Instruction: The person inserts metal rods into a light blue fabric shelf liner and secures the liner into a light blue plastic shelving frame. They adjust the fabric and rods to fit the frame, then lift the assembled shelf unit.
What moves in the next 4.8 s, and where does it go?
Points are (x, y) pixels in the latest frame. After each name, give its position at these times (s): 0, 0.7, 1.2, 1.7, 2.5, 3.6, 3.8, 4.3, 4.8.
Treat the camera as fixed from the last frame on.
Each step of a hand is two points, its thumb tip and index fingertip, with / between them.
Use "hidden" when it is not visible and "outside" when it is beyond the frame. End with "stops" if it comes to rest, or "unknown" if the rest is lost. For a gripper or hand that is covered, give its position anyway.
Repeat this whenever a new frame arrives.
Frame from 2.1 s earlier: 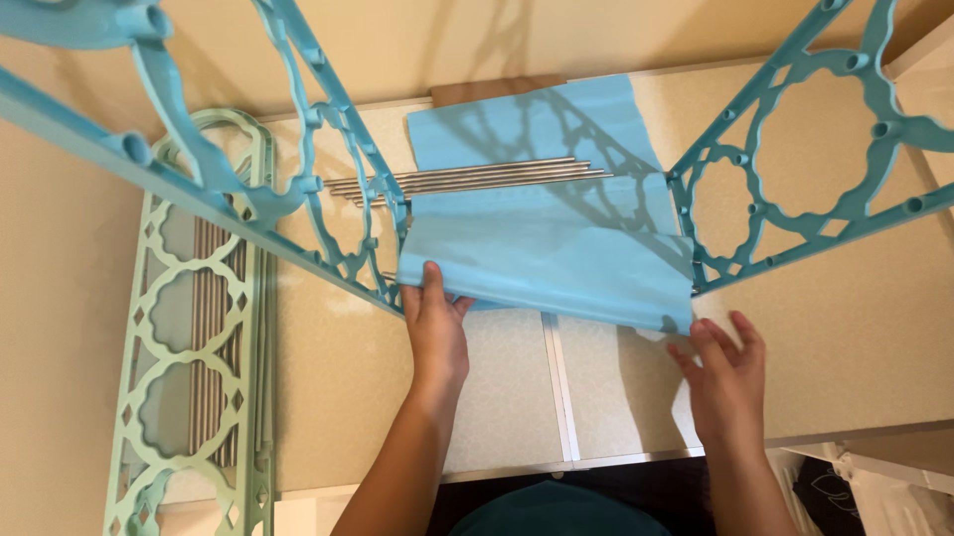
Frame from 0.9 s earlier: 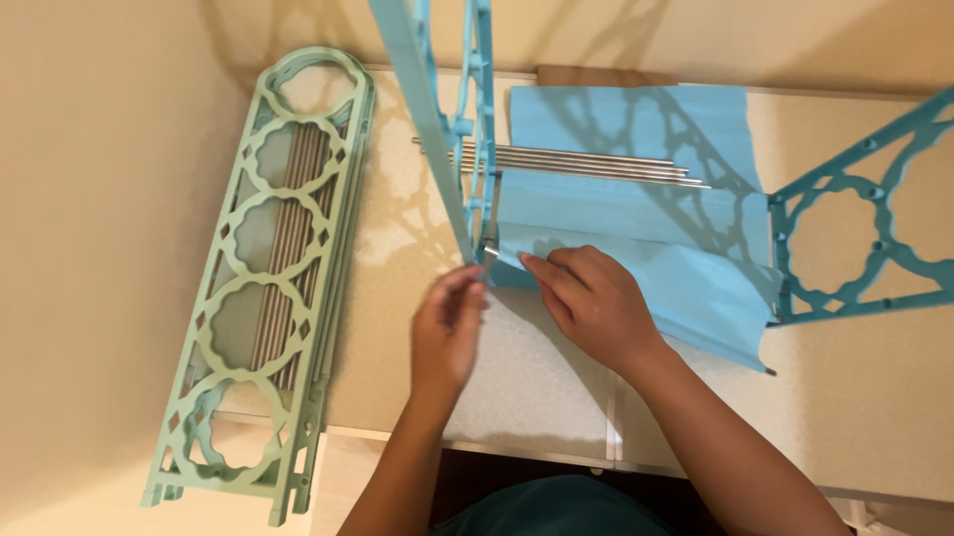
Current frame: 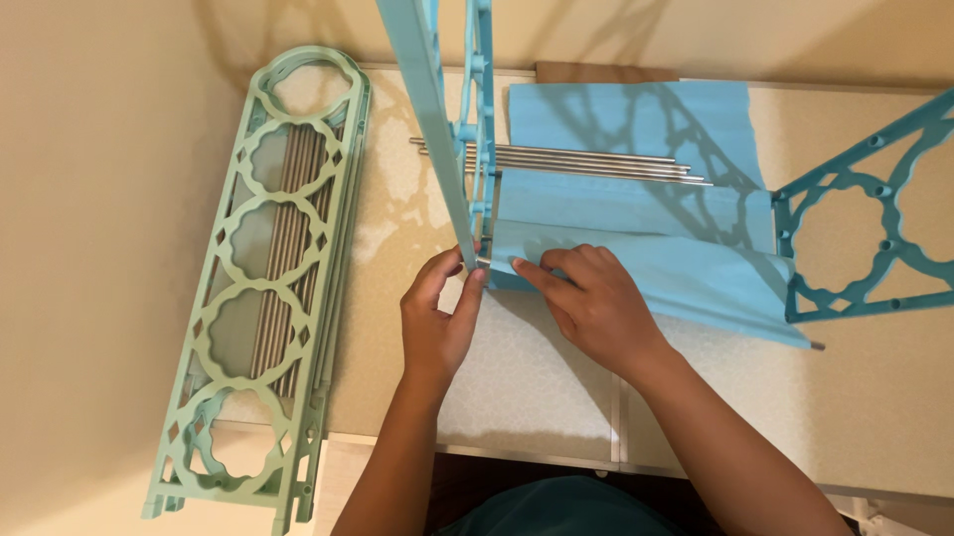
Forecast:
light blue fabric shelf liner with metal rods: (650, 277) (656, 270) (626, 267) (625, 269) (615, 261) (665, 268) (658, 268) (653, 269) (643, 268)
light blue plastic lattice side panel: (455, 131) (453, 138) (428, 142) (398, 140) (377, 134) (380, 134) (374, 137) (393, 126) (399, 121)
left hand: (480, 271)/(471, 241) (496, 270)/(469, 235) (479, 270)/(472, 244) (464, 265)/(457, 247) (457, 260)/(447, 242) (469, 259)/(457, 224) (462, 260)/(448, 228) (470, 269)/(448, 242) (481, 274)/(446, 246)
right hand: (553, 293)/(516, 264) (552, 286)/(519, 262) (617, 296)/(628, 267) (824, 354)/(826, 337) (763, 358)/(768, 336) (878, 344)/(915, 339) (884, 339)/(917, 325) (887, 332)/(893, 322) (882, 323)/(895, 308)

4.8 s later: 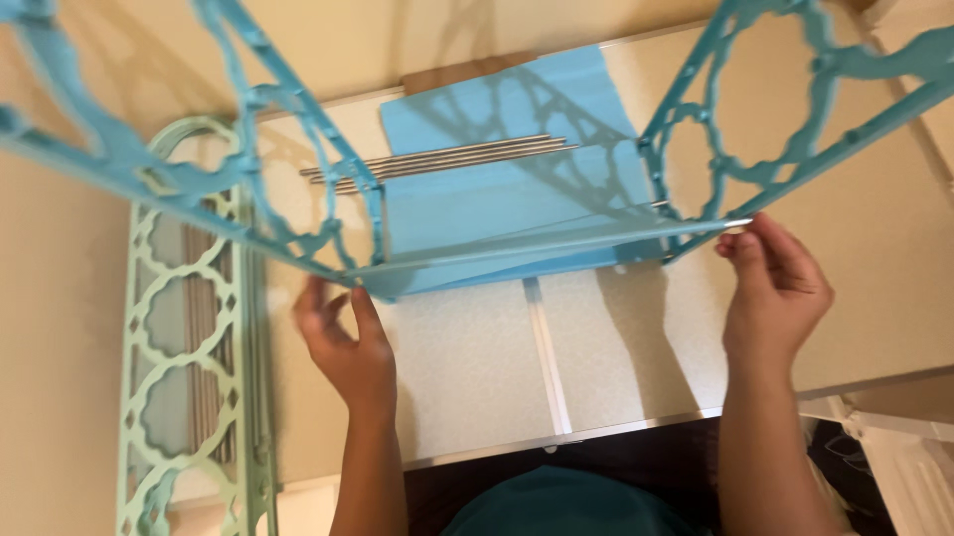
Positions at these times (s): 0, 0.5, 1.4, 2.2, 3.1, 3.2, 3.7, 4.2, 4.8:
light blue fabric shelf liner with metal rods: (529, 241) (520, 254) (519, 246) (519, 246) (518, 251) (519, 251) (509, 253) (524, 253) (524, 253)
left hand: (358, 291)/(316, 275) (694, 268)/(712, 226) (701, 229)/(709, 216) (700, 227)/(705, 215) (703, 227)/(701, 223) (705, 226)/(702, 225) (643, 271)/(664, 249) (277, 298)/(304, 289) (234, 176)/(269, 142)
right hand: (745, 234)/(753, 216) (739, 244)/(779, 215) (702, 234)/(721, 204) (702, 230)/(719, 202) (702, 232)/(717, 199) (702, 232)/(717, 199) (700, 232)/(725, 198) (762, 229)/(763, 192) (818, 114)/(745, 94)

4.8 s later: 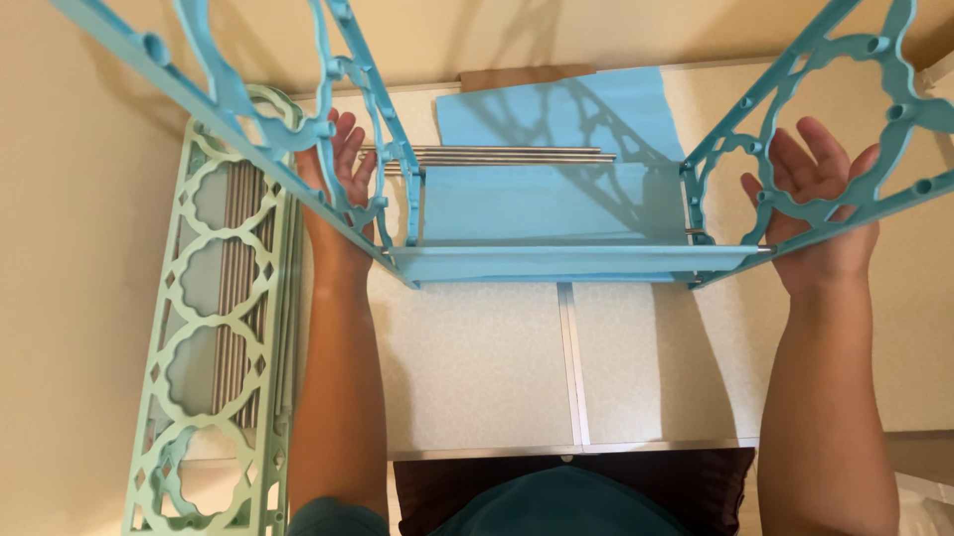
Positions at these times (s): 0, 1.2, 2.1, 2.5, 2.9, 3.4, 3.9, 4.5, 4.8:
light blue fabric shelf liner with metal rods: (566, 258) (566, 258) (566, 258) (557, 256) (554, 247) (549, 191) stops
light blue plastic lattice side panel: (283, 137) (287, 144) (305, 136) (290, 140) (293, 147) (298, 147) (304, 147) (311, 164) (311, 169)
light blue plastic lattice side panel: (805, 210) (802, 200) (816, 191) stops
left hand: (294, 141)/(329, 113) (293, 159)/(318, 132) (399, 264)/(405, 239) (396, 265)/(400, 238) (393, 268)/(399, 240) (379, 269)/(394, 244) (347, 162)/(331, 130) (409, 125)/(389, 81) (410, 131)/(394, 90)
right hand: (883, 155)/(806, 128) (875, 155)/(814, 131) (600, 198)/(584, 179) (623, 251)/(604, 222) (614, 228)/(607, 213) (639, 156)/(634, 151) (631, 143)/(627, 133) (627, 147)/(621, 136) (632, 133)/(616, 119)

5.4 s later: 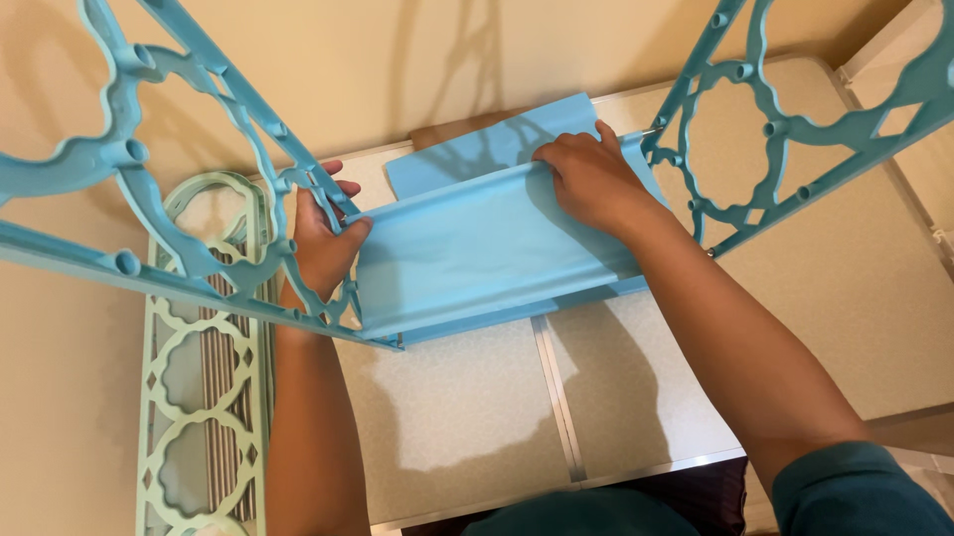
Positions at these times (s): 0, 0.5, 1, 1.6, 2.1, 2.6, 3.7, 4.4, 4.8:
light blue plastic lattice side panel: (246, 272) (251, 272) (270, 270) (281, 261) (284, 261) (286, 266) (245, 281) stops
left hand: (367, 222)/(338, 166) (368, 223)/(339, 171) (375, 215)/(348, 174) (349, 223)/(336, 181) (347, 212)/(336, 180) (346, 204)/(340, 185) (197, 363)/(168, 354) (518, 161)/(530, 116) (519, 149)/(527, 117)
right hand: (566, 172)/(538, 165) (563, 167)/(533, 161) (524, 170)/(525, 155) (516, 164)/(524, 154) (516, 164)/(525, 156) (517, 164)/(527, 155) (529, 158)/(521, 150) (532, 161)/(528, 151) (533, 165)/(526, 149)

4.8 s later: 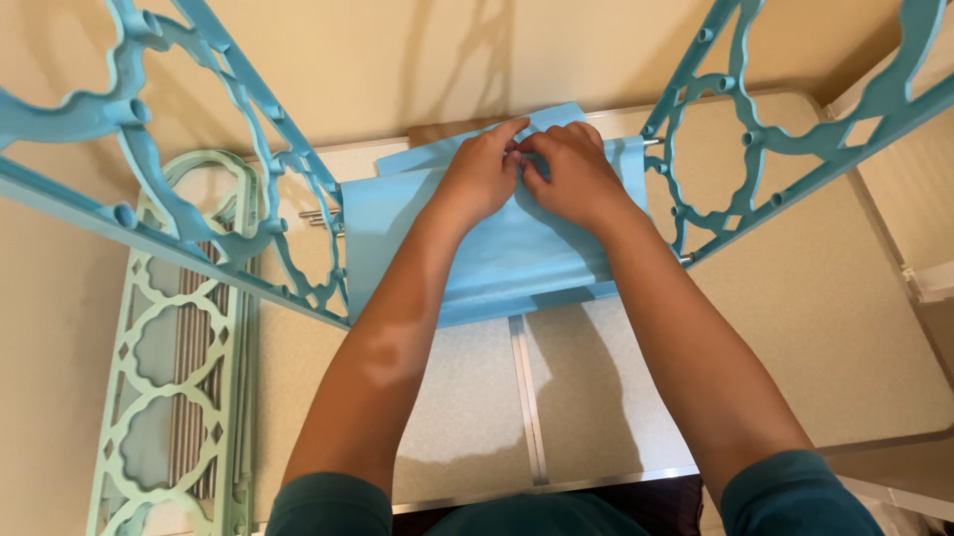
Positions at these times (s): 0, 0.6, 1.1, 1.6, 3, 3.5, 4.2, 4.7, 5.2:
left hand: (513, 152)/(524, 121) (504, 168)/(536, 147) stops
right hand: (526, 169)/(520, 152) (934, 181)/(893, 189) (668, 142)/(653, 101) (654, 141)/(655, 111) (656, 139)/(657, 112) (656, 134)/(660, 111) (654, 139)/(661, 112) (668, 143)/(660, 110) (668, 140)/(659, 111)

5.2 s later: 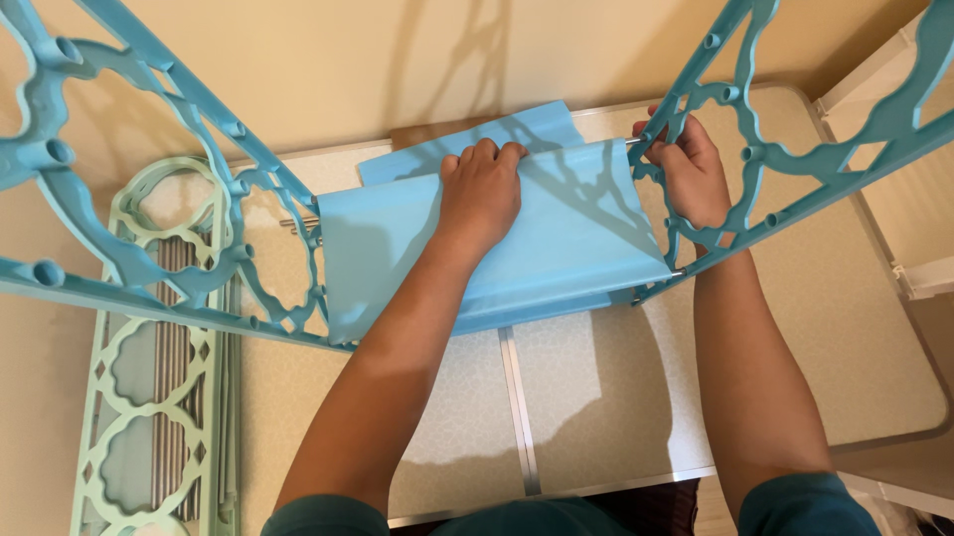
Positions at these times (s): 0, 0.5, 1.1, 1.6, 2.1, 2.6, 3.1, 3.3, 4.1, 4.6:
light blue fabric shelf liner with metal rods: (492, 249) (492, 250) (491, 248) (492, 249) (490, 245) (491, 246) (485, 241) (491, 237) (491, 237) (487, 222)
light blue plastic lattice side panel: (200, 280) (200, 280) (200, 280) (200, 280) (200, 280) (200, 280) (200, 280) (200, 280) (219, 236) (211, 263)
light blue plastic lattice side panel: (707, 235) (706, 236) (707, 243) (704, 242) (697, 240) (689, 244) (688, 236) (688, 236) (691, 225) (699, 221)
left hand: (505, 173)/(520, 154) (503, 172)/(520, 154) (504, 172)/(519, 154) (506, 171)/(521, 156) (543, 152)/(528, 162) (546, 153)/(526, 166) (545, 155)/(542, 128) (525, 224)/(531, 195) (201, 273)/(234, 258) (248, 150)/(312, 131)
right hand: (659, 143)/(650, 114) (659, 147)/(650, 116) (654, 150)/(652, 123) (646, 144)/(651, 124) (688, 140)/(648, 119) (668, 146)/(641, 123) (687, 145)/(646, 128) (716, 164)/(670, 146) (720, 159)/(662, 147) (714, 92)/(641, 93)

